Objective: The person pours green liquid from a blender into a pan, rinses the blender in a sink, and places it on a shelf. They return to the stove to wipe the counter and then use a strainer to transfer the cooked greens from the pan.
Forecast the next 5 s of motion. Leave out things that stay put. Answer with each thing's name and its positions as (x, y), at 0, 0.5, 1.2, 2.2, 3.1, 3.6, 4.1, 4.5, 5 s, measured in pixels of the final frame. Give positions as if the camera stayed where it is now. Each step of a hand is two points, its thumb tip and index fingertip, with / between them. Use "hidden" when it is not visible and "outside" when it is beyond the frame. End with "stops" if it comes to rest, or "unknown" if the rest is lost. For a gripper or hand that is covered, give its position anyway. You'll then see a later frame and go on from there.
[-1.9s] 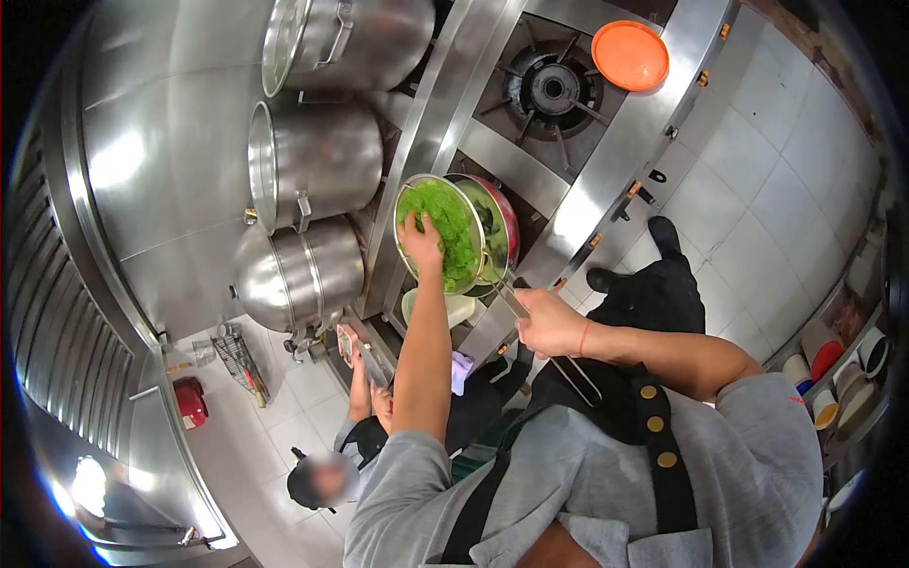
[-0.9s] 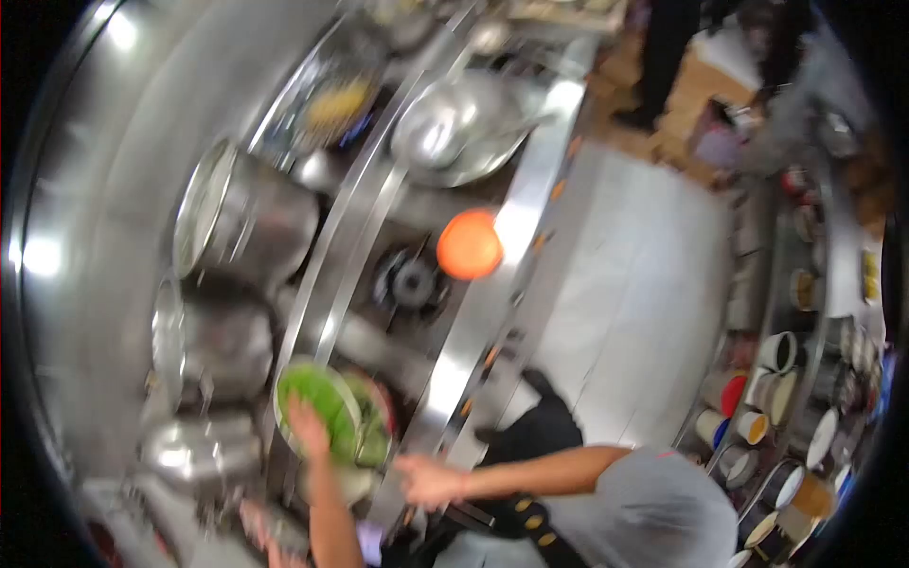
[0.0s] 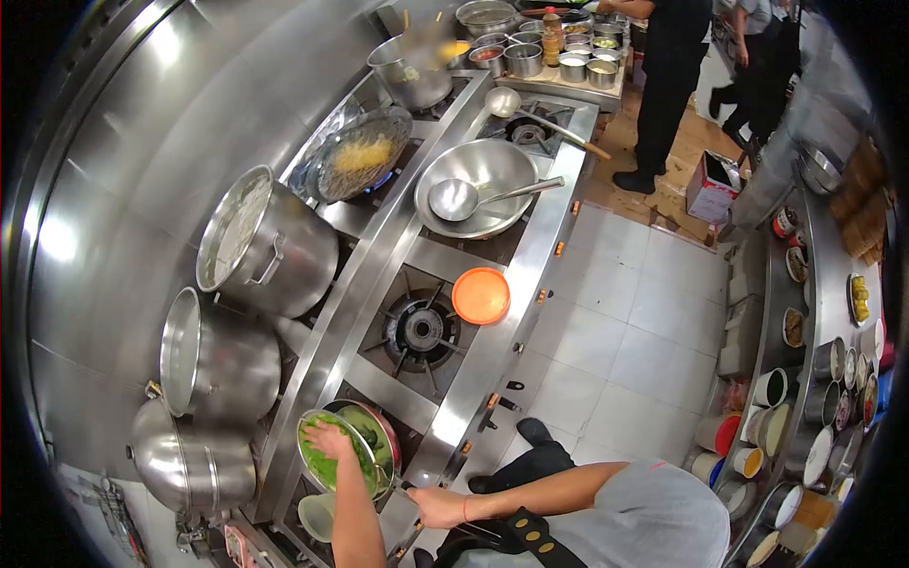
metal mesh strainer: (338, 453) (332, 452) (340, 460) (338, 445) (342, 438) (347, 439) (345, 436) (338, 440) (332, 441)
green vegetable pulp: (332, 454) (335, 451) (332, 466) (341, 443) (343, 435) (345, 436) (346, 439) (340, 438) (333, 439)
left hand: (319, 420)/(305, 426) (330, 435)/(312, 428) (324, 425)/(309, 434) (312, 435)/(305, 428) (325, 438)/(313, 428) (332, 435)/(318, 426) (312, 435)/(300, 423) (309, 441)/(296, 429) (305, 442)/(292, 432)

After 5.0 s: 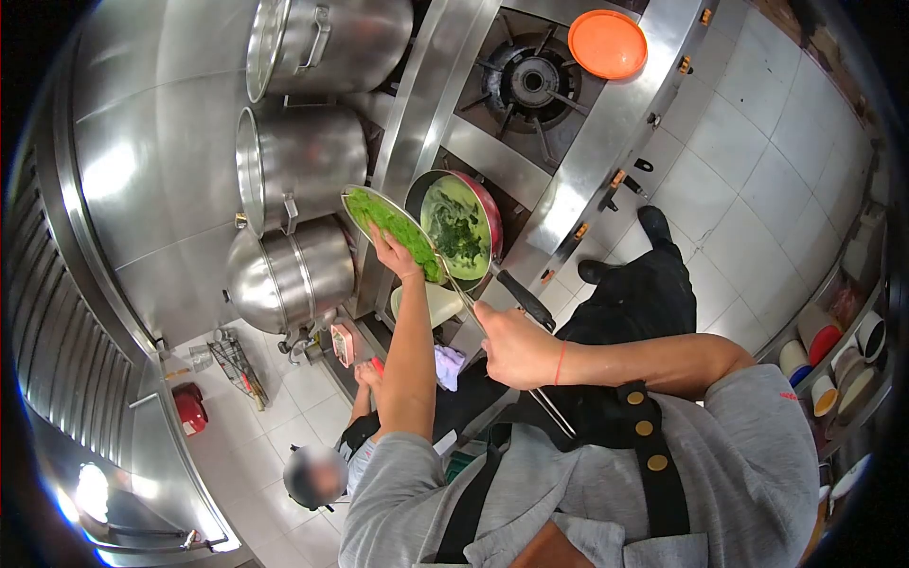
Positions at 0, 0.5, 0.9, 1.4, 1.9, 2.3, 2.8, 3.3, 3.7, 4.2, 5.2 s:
metal mesh strainer: (395, 237) (391, 234) (401, 231) (385, 250) (392, 276) (417, 266) (403, 411) (477, 534) (508, 507) (527, 493) (512, 510)
green vegetable pulp: (396, 234) (393, 231) (399, 229) (380, 243) (399, 280) (422, 264) (405, 413) (481, 535) (510, 508) hidden hidden
left hand: (385, 231)/(371, 221) (390, 228)/(374, 218) (421, 222)/(398, 213) (424, 231)/(396, 224) (379, 250)/(371, 238) (367, 288)/(359, 259) (443, 500)/(433, 485) outside outside outside (489, 566)/(487, 557)
right hand: (491, 350)/(488, 314) (490, 338)/(485, 314) (493, 324)/(481, 316) (507, 331)/(496, 315) (508, 314)/(497, 296) (518, 268)/(512, 262) (460, 426)/(455, 402) (487, 512)/(488, 513) (508, 496)/(508, 498) (530, 486)/(531, 486) (509, 498)/(510, 494)

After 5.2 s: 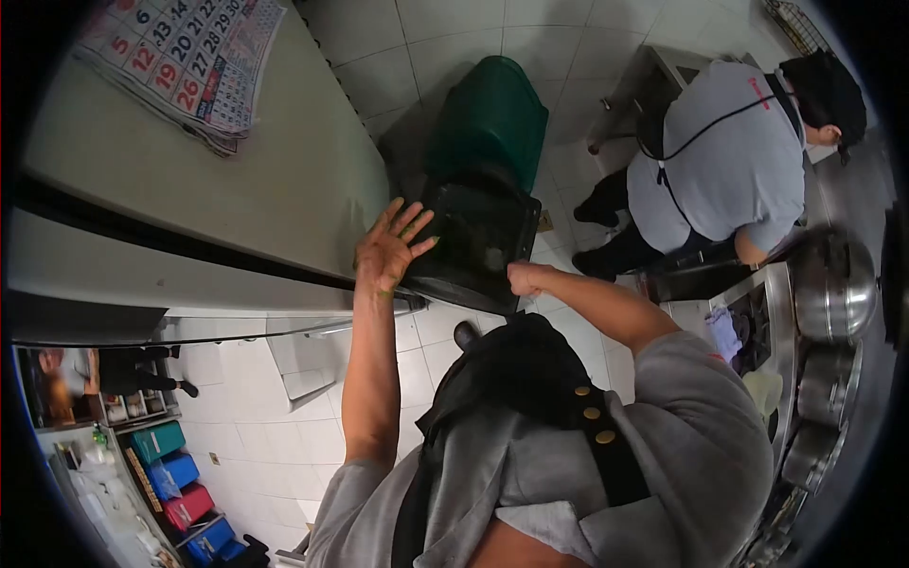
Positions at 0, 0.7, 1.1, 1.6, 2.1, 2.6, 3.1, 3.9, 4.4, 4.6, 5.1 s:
metal mesh strainer: (466, 244) (502, 222) (566, 209) (622, 54) (638, 5) (674, 8) (718, 41) (742, 99) (749, 109) (750, 100) (750, 75)
left hand: (379, 216)/(401, 202) (398, 228)/(415, 210) (421, 194)/(443, 180) (512, 154)/(530, 154) (580, 114)/(588, 121) (605, 64)/(612, 73) (644, 35)/(649, 41) (772, 102)/(771, 105) (751, 134)/(749, 135) (750, 129)/(747, 131) (753, 126)/(751, 129)
right hand: (521, 279)/(521, 275) (571, 286)/(567, 280) (614, 323)/(605, 316) (655, 181)/(648, 173) (648, 75)/(644, 74) (660, 43)/(660, 44) (683, 46)/(687, 49) (715, 87)/(716, 92) (727, 95)/(730, 102) (736, 94)/(739, 99) (756, 87)/(756, 90)

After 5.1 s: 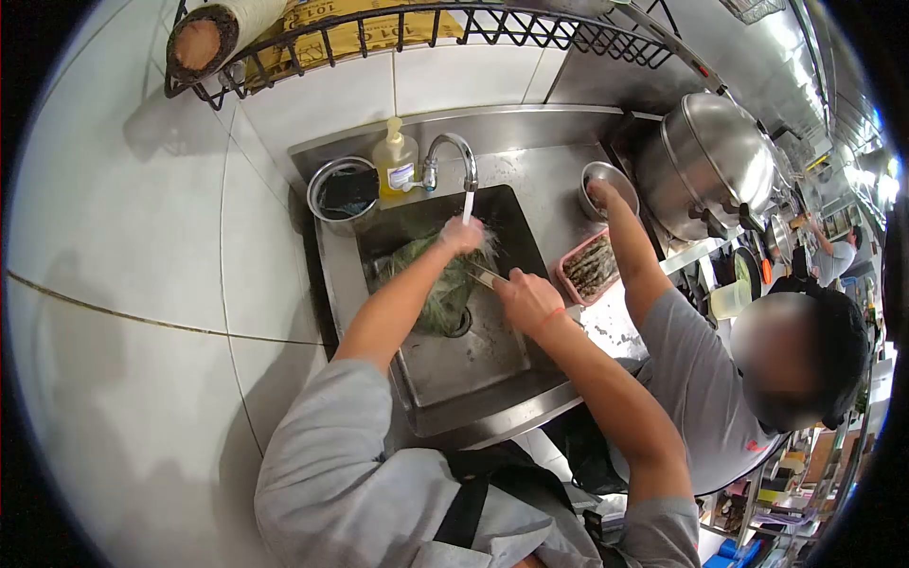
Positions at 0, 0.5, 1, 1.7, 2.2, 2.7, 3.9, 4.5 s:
metal mesh strainer: (443, 270) (483, 258) (479, 252) (445, 266) (466, 253) (436, 272) (456, 301) (429, 272)
left hand: (480, 235)/(474, 231) (454, 230)/(451, 243) (439, 226)/(445, 233) (490, 247)/(492, 237) (459, 231)/(456, 230) (481, 248)/(480, 244) (464, 253)/(446, 233) (488, 264)/(472, 243)
right hand: (508, 298)/(506, 292) (535, 374)/(532, 351) (509, 356)/(511, 334) (512, 297)/(501, 288) (524, 361)/(517, 337) (509, 303)/(502, 294) (534, 391)/(524, 384) (516, 350)/(512, 351)

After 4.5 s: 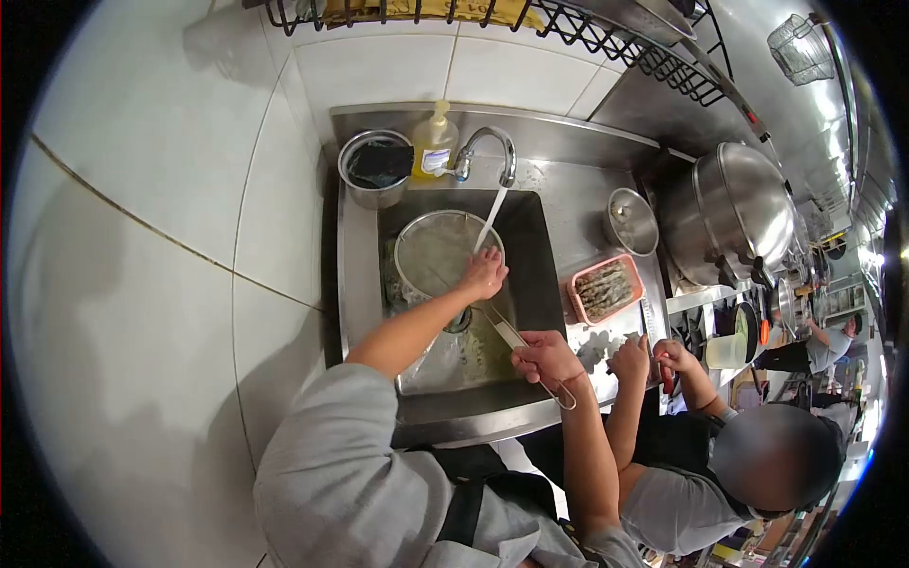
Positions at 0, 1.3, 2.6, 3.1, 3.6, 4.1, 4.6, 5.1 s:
metal mesh strainer: (449, 257) (498, 252) (485, 263) (492, 286) (434, 299) (492, 317) (501, 302) (541, 364)
left hand: (503, 265)/(492, 241) (484, 221)/(471, 224) (445, 164)/(442, 164) (465, 169)/(461, 168) (441, 220)/(428, 197) (430, 402)/(397, 378) (411, 271)/(410, 253) (427, 255)/(419, 235)
right hand: (519, 352)/(516, 352) (553, 379)/(550, 346) (572, 350)/(557, 336) (531, 416)/(533, 388) (497, 403)/(493, 384) (549, 434)/(548, 411) (565, 465)/(570, 443) (541, 489)/(547, 457)

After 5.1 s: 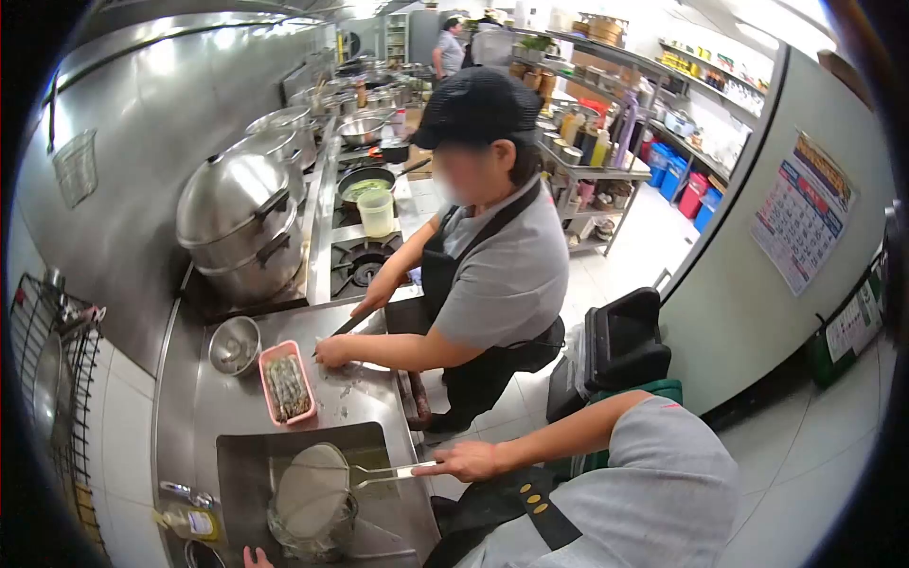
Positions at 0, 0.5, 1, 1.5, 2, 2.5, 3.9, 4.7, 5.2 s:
metal mesh strainer: (314, 490) (405, 501) (651, 329) (641, 233) (581, 205) (553, 198) (375, 168) (353, 161) (367, 184)
purple cloth: hidden hidden hidden hidden hidden (446, 236) (362, 147) (401, 142) (359, 153)
left hand: (259, 547)/(248, 547) (269, 523)/(269, 528) (605, 402)/(591, 412) (646, 325)/(640, 330) (596, 278)/(589, 282) (554, 243)/(548, 247) (353, 170)/(342, 170) (390, 170)/(379, 172) (353, 184)/(347, 180)
right hand: (456, 470)/(415, 473) (522, 434)/(496, 436) (740, 315)/(725, 312) (652, 305)/(656, 306) (602, 250)/(605, 252) (582, 232)/(584, 233) (437, 153)/(431, 155) (425, 148)/(418, 150) (446, 157)/(433, 162)

